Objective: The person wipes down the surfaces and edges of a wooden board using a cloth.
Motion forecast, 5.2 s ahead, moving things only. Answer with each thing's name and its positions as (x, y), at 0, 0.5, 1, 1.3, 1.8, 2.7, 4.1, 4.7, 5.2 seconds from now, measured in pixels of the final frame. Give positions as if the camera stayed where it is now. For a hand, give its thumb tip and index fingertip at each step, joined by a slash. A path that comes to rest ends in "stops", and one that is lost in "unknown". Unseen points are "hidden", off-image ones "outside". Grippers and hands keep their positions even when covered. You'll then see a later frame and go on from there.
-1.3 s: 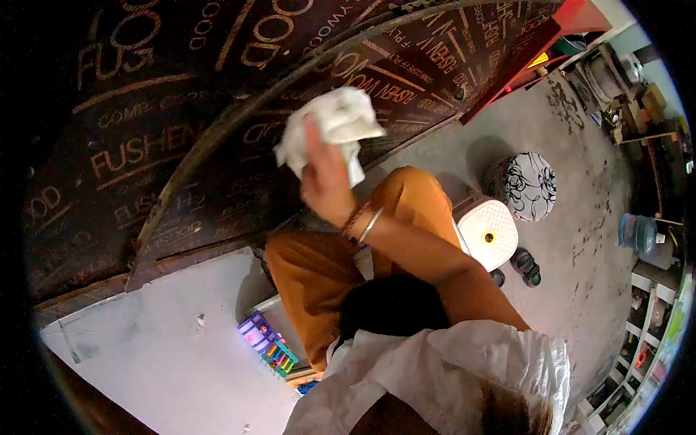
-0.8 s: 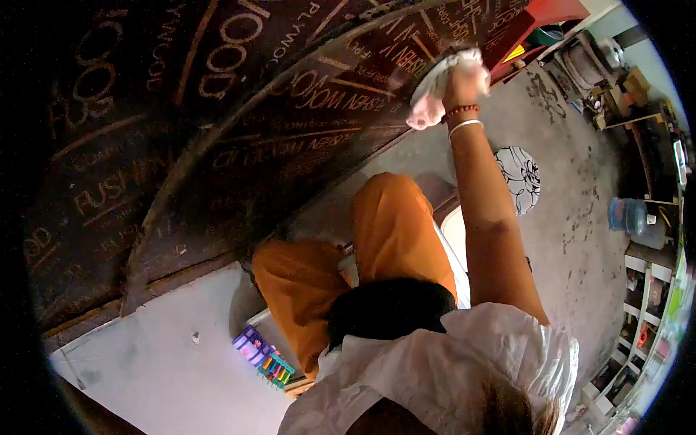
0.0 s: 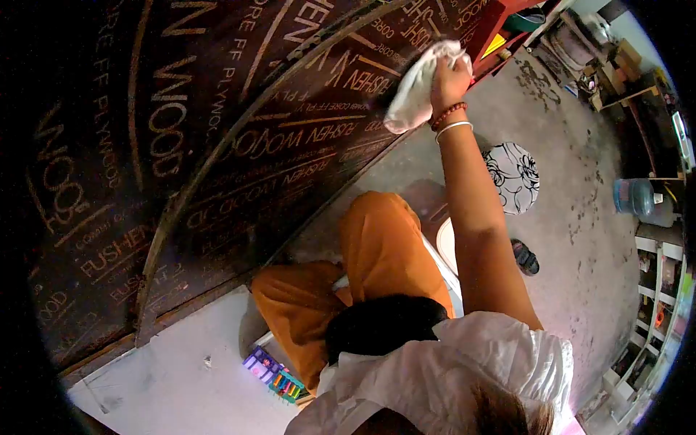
white cleaning cloth: (423, 84) (390, 127) (346, 142) (282, 191) (204, 253) (203, 250) (222, 249) (238, 246) (237, 259)
right hand: (440, 55)/(442, 52) (380, 125)/(397, 109) (340, 135)/(360, 119) (279, 164)/(301, 146) (195, 236)/(206, 231) (129, 236)/(109, 241) (141, 220)/(119, 227) stops

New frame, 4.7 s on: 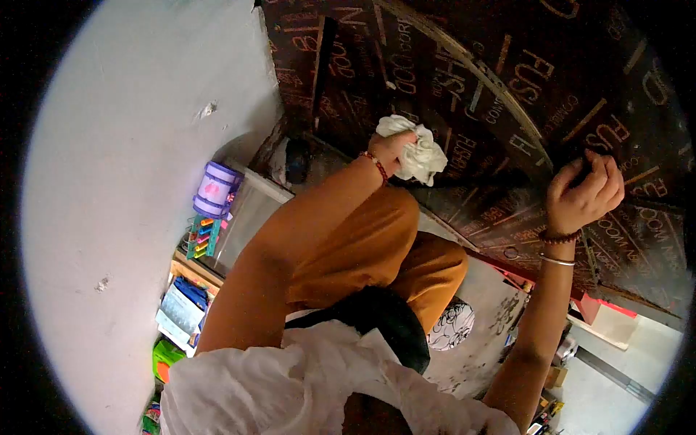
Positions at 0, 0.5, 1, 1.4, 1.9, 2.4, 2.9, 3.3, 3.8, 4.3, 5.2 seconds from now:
white cleaning cloth: (414, 148) (337, 114) (344, 135) (368, 151) (321, 126) (359, 146) (292, 47) (289, 93) (299, 46) (304, 83) (347, 75)
left hand: (413, 130)/(411, 123) (338, 105)/(335, 105) (344, 123)/(345, 119) (368, 139)/(367, 139) (328, 124)/(327, 124) (356, 136)/(356, 133) (300, 39)/(274, 24) (287, 81)/(271, 73) (296, 29)/(275, 24) (290, 63)/(300, 62) (343, 61)/(346, 59)

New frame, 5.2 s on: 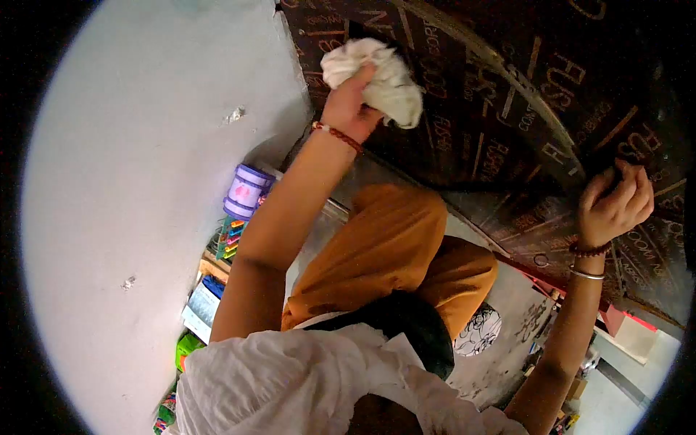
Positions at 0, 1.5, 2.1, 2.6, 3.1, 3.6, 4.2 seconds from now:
white cleaning cloth: (375, 79) (471, 131) (438, 111) (419, 114) (477, 164) (393, 122) (362, 112)
left hand: (370, 65)/(374, 62) (474, 109)/(468, 99) (443, 94)/(444, 87) (414, 97)/(420, 91) (478, 143)/(480, 139) (397, 109)/(396, 105) (357, 92)/(362, 92)

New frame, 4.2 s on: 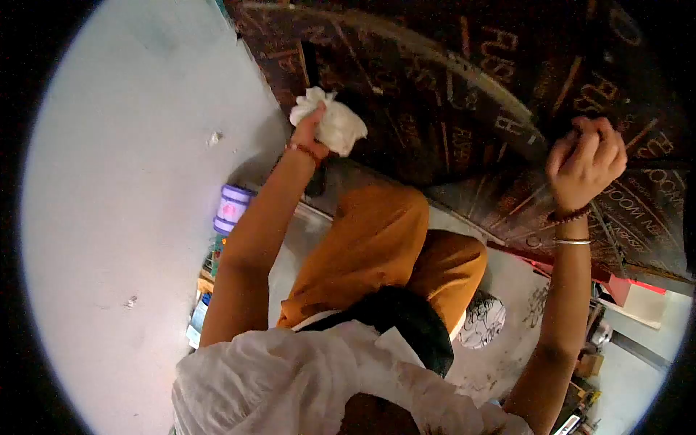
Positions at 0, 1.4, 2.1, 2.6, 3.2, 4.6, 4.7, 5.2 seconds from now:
white cleaning cloth: (331, 121) (492, 115) (424, 74) (421, 74) (287, 42) hidden hidden hidden
left hand: (323, 103)/(329, 102) (490, 145)/(505, 125) (438, 119)/(446, 79) (406, 99)/(406, 77) (292, 50)/(253, 16) unknown
right hand: (572, 136)/(578, 116) (567, 135)/(578, 115) (568, 135)/(578, 116) (568, 136)/(578, 117) (569, 136)/(580, 117) (553, 251)/(570, 239) (547, 269)/(563, 259) (529, 282)/(551, 277)

